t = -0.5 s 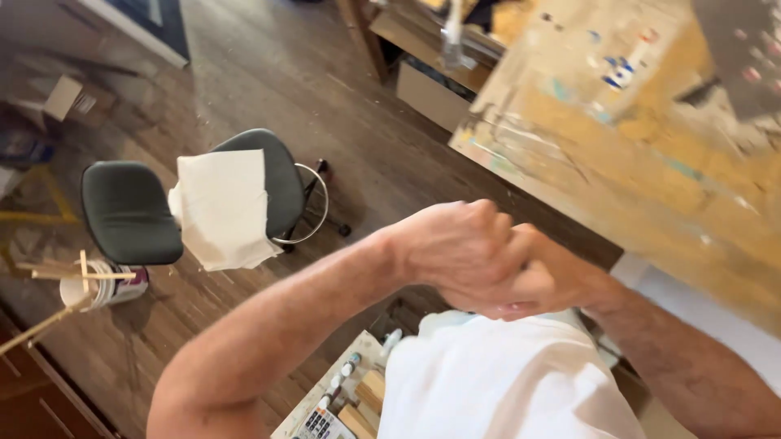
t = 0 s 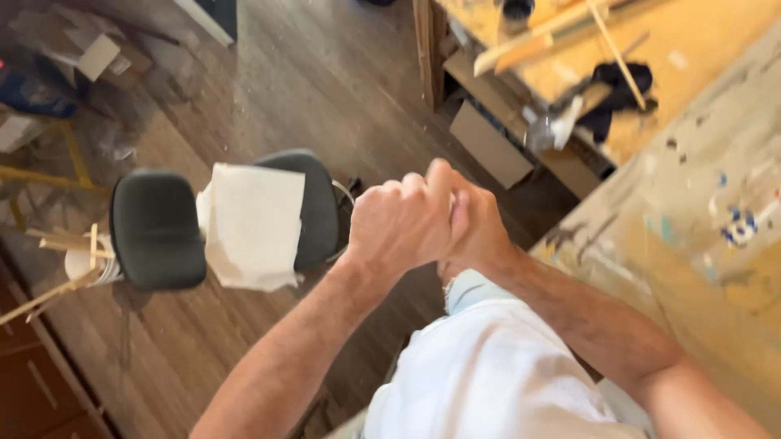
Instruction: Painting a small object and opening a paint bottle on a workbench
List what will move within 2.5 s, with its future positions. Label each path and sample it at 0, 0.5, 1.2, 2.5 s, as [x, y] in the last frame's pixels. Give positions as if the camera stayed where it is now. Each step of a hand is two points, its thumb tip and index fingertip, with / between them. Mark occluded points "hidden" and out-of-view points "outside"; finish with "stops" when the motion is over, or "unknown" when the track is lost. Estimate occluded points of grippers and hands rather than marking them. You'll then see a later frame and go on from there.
small paint jar: hidden [404, 21] outside outside
white jar lid: hidden [400, 12] outside outside
left hand: [461, 199]/[435, 189] [405, 14]/outside outside outside
right hand: [433, 211]/[437, 203] [374, 43]/[389, 14] outside outside

